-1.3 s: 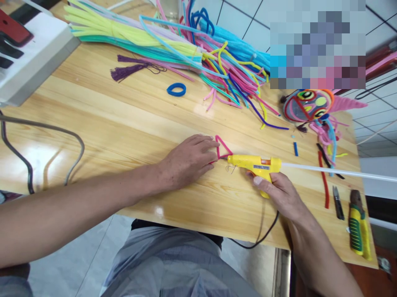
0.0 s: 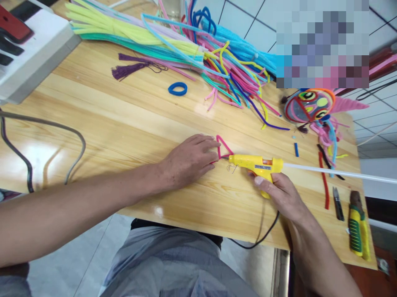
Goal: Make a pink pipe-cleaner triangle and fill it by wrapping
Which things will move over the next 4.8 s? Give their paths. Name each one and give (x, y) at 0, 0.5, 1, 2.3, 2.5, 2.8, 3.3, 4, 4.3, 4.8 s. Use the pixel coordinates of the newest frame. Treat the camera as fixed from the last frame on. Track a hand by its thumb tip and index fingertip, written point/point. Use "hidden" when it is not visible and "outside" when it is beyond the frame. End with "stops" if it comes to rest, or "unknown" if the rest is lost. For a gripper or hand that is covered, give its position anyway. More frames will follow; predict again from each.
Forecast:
yellow hot glue gun: (262, 166) (262, 167) (264, 166) (262, 166) (262, 166) (263, 166) (264, 166) (261, 165) (274, 163) (276, 155)
right hand: (252, 177)/(246, 178) (251, 177)/(245, 178) (251, 177)/(246, 179) (251, 178)/(245, 180) (251, 178)/(246, 180) (252, 178)/(246, 179) (251, 177)/(246, 180) (250, 177)/(245, 180) (263, 174)/(259, 180) (281, 160)/(279, 184)

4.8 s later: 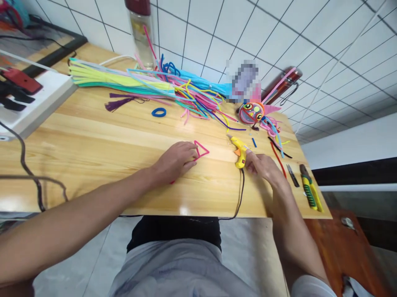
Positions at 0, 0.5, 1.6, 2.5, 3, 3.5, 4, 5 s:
pink pipe-cleaner triangle: (201, 150) (202, 155) (210, 133) (212, 134) (211, 136) (212, 137) (210, 141) (208, 135)
left hand: (195, 161)/(196, 161) (191, 155)/(193, 160) (214, 138)/(205, 132) (214, 139)/(209, 136) (215, 142)/(209, 137) (216, 143)/(212, 140) (210, 137)/(208, 144) (202, 132)/(201, 140)
right hand: (244, 151)/(248, 169) (205, 149)/(199, 149) (216, 132)/(217, 134) (212, 131)/(214, 135) (212, 134)/(213, 139) (213, 134)/(214, 139) (211, 136)/(213, 141) (196, 144)/(201, 149)

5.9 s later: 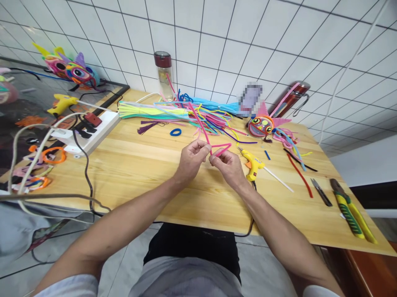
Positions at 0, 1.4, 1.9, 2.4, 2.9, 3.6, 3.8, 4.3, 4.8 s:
pink pipe-cleaner triangle: (216, 148) (214, 151) (216, 148) (221, 147) (220, 151) (222, 155) (220, 154) (221, 155) (220, 150)
left hand: (212, 146)/(207, 151) (216, 146)/(208, 151) (214, 144)/(206, 152) (219, 148)/(213, 155) (219, 149)/(214, 156) (222, 153)/(215, 159) (219, 151)/(213, 157) (221, 153)/(214, 158) (218, 148)/(213, 155)
right hand: (208, 157)/(212, 162) (219, 146)/(219, 146) (225, 143)/(221, 149) (225, 143)/(227, 150) (223, 143)/(223, 149) (225, 141)/(224, 145) (225, 141)/(223, 145) (224, 143)/(221, 148) (230, 140)/(225, 147)

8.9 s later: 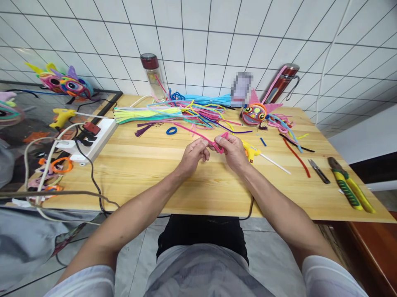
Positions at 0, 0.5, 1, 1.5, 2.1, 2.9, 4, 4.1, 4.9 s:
pink pipe-cleaner triangle: (217, 145) (216, 145) (216, 146) (215, 145) (213, 144) (209, 139) (213, 146) (212, 147) (216, 152)
left hand: (210, 141)/(210, 148) (213, 142)/(208, 149) (214, 143)/(209, 150) (213, 143)/(207, 150) (210, 141)/(205, 147) (204, 139)/(202, 145) (213, 147)/(210, 149) (213, 146)/(209, 150) (212, 153)/(211, 155)
right hand: (213, 137)/(216, 144) (212, 139)/(215, 142) (211, 141)/(214, 145) (210, 141)/(215, 146) (215, 136)/(214, 138) (210, 146)/(214, 152) (210, 142)/(211, 141) (210, 143)/(211, 142) (211, 142)/(214, 142)

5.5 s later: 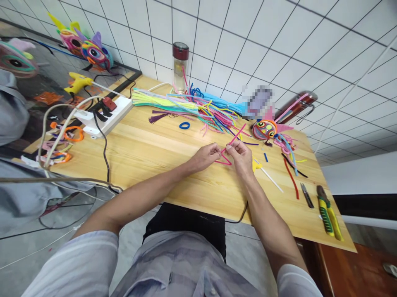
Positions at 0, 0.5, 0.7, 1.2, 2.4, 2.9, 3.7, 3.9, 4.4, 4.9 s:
pink pipe-cleaner triangle: (223, 155) (225, 155) (226, 156) (226, 157) (226, 163) (226, 160) (225, 160) (226, 159) (223, 157) (223, 149)
left hand: (220, 155)/(219, 156) (221, 155)/(220, 154) (221, 156)/(220, 155) (222, 156)/(221, 157) (222, 151)/(220, 153) (225, 152)/(221, 154) (227, 153)/(220, 155) (225, 154)/(220, 155) (223, 150)/(219, 153) (219, 143)/(218, 146)
right hand: (225, 145)/(228, 147) (226, 145)/(230, 147) (227, 146)/(230, 148) (230, 152)/(230, 152) (225, 159)/(221, 159) (224, 160)/(222, 159) (222, 160)/(220, 160) (221, 161)/(219, 160) (227, 160)/(226, 156) (218, 156)/(221, 160)

